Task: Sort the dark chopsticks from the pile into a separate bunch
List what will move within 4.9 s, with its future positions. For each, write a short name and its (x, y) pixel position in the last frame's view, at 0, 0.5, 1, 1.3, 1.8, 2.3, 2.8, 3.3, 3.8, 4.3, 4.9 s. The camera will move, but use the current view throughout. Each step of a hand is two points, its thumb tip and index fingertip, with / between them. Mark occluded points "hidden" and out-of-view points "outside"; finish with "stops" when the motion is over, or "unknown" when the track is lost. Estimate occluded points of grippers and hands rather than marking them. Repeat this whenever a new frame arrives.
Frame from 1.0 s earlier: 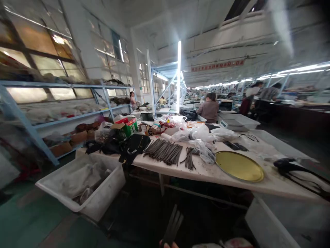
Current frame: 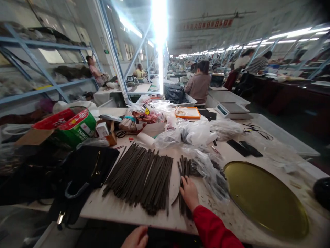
bundle of dark strips: hidden hidden (153, 169) (149, 185) (149, 179) (161, 181) (175, 186) (174, 184) (173, 182) (173, 182) (175, 180)
single dark strip: hidden hidden hidden hidden hidden (169, 173) (180, 185) (178, 182) (177, 181) (176, 182) (179, 178)
left hand: (147, 234)/(149, 227) (159, 173)/(155, 164) (157, 168)/(156, 167) (157, 172)/(159, 176) (157, 168)/(160, 175) (171, 172)/(169, 173) (185, 181)/(183, 179) (184, 179)/(181, 179) (182, 179)/(181, 177) (181, 175)/(179, 175) (182, 164)/(179, 166)
right hand: (181, 185)/(181, 175) (171, 189)/(172, 181) (173, 192)/(172, 185) (171, 175)/(169, 174) (160, 164)/(159, 165) (171, 165)/(169, 169) (183, 175)/(184, 178) (183, 174)/(182, 177) (183, 173)/(181, 176) (186, 175)/(185, 184) (181, 175)/(181, 178)

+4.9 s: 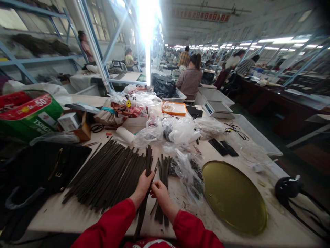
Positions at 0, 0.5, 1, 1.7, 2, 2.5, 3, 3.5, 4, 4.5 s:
bundle of dark strips: (145, 189) (142, 190) (143, 195) (133, 201) (106, 194) (138, 185) (143, 194) (147, 195) (147, 194) (149, 197)
single dark strip: hidden (148, 181) (148, 191) (151, 189) (150, 178) (149, 195) (150, 204) (155, 201) (154, 198) (153, 199)
left hand: (155, 171)/(153, 172) (151, 173)/(151, 175) (156, 182)/(155, 180) (148, 196)/(146, 194) (121, 183)/(120, 184) (154, 179)/(152, 176) (159, 186)/(158, 187) (163, 191)/(160, 188) (161, 185)/(159, 184) (160, 188)/(159, 188)
right hand: (152, 184)/(152, 187) (159, 171)/(158, 172) (160, 173)/(160, 177) (181, 165)/(182, 169) (187, 176)/(187, 179) (149, 191)/(149, 197) (164, 178)/(165, 184) (164, 175)/(166, 181) (162, 182)/(160, 183) (159, 187)/(159, 188)

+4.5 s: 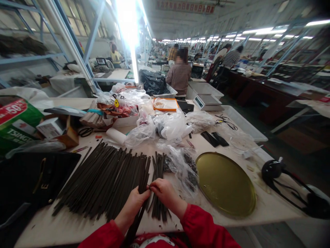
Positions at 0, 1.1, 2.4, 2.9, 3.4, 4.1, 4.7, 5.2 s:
bundle of dark strips: (140, 198) (145, 195) (145, 195) (142, 198) (146, 192) (146, 177) (142, 193) (142, 202)
single dark strip: (145, 200) (148, 199) (149, 201) (146, 203) (150, 198) (150, 182) hidden hidden
single dark strip: hidden hidden hidden hidden hidden hidden (149, 199) (151, 205)
left hand: (151, 188)/(151, 187) (155, 190)/(157, 188) (154, 188)/(154, 184) (152, 187)/(152, 187) (155, 183)/(157, 182) (157, 160)/(155, 163) (154, 179)/(154, 184) (157, 186)/(157, 187)
right hand: (151, 187)/(151, 188) (156, 190)/(154, 192) (156, 187)/(157, 187) (155, 191)/(154, 191) (157, 184)/(156, 186) (160, 190)/(159, 192) (156, 174)/(157, 178) (158, 176)/(159, 180)

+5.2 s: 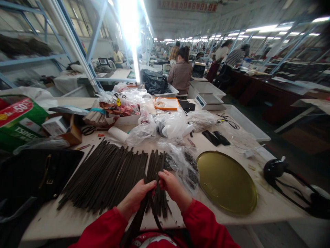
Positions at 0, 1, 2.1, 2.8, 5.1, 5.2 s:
bundle of dark strips: (143, 196) (140, 194) (145, 178) (142, 190) hidden (144, 190)
single dark strip: (152, 200) (148, 201) (159, 179) hidden hidden hidden
single dark strip: hidden hidden hidden (147, 191) (154, 180) (152, 193)
left hand: (157, 182)/(157, 183) (154, 182)/(152, 180) (151, 167)/(152, 169) (152, 179)/(152, 176) unknown
right hand: (159, 172)/(160, 176) (157, 178)/(156, 184) (160, 158)/(160, 161) (155, 167)/(155, 172) (157, 180)/(155, 181) (156, 181)/(155, 185)

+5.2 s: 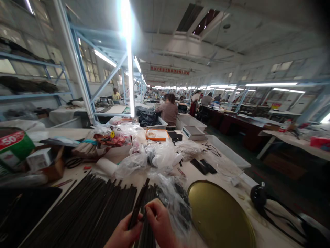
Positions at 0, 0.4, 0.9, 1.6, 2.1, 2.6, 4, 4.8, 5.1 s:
bundle of dark strips: (135, 219) (123, 233) (119, 237) (122, 224) (136, 222) (137, 203) (124, 226) (130, 218) (131, 222)
single dark strip: (142, 222) (130, 233) (125, 236) (128, 223) (141, 222) (143, 204) hidden hidden hidden
single dark strip: hidden hidden hidden hidden hidden hidden (143, 209) (138, 216) (135, 224)
left hand: (144, 221)/(143, 220) (138, 226)/(138, 225) (132, 226)/(131, 227) (134, 215)/(133, 215) (144, 216)/(145, 214) (148, 186)/(146, 190) (138, 217)/(136, 220) (146, 206)/(143, 210) (144, 209)/(144, 209)
right hand: (147, 208)/(145, 213) (137, 223)/(135, 224) (134, 225)/(134, 226) (140, 219)/(140, 221) (149, 212)/(148, 214) (156, 210)/(154, 207) (165, 187)/(167, 192) (152, 194)/(152, 201) (142, 206)/(139, 212)

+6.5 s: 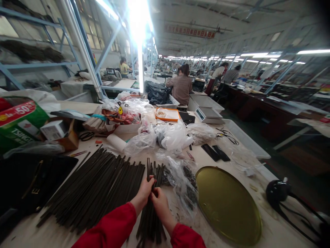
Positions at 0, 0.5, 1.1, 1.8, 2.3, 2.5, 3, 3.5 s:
bundle of dark strips: (146, 193) (135, 201) (137, 212) (135, 214) (135, 216) (133, 213) (133, 206) (137, 210)
single dark strip: hidden hidden (144, 208) (140, 213) (141, 213) (141, 209) (156, 197) hidden
left hand: (155, 179)/(154, 177) (147, 189)/(146, 185) (152, 200)/(151, 197) (149, 204)/(148, 201) (150, 206)/(149, 202) (146, 201)/(147, 197) (145, 189)/(145, 194) (149, 189)/(152, 194)
right hand: (151, 192)/(150, 194) (153, 183)/(153, 183) (156, 185)/(156, 191) (149, 199)/(149, 203) (152, 200)/(149, 202) (154, 197)/(153, 200) (160, 170)/(160, 173) (155, 175)/(156, 180)

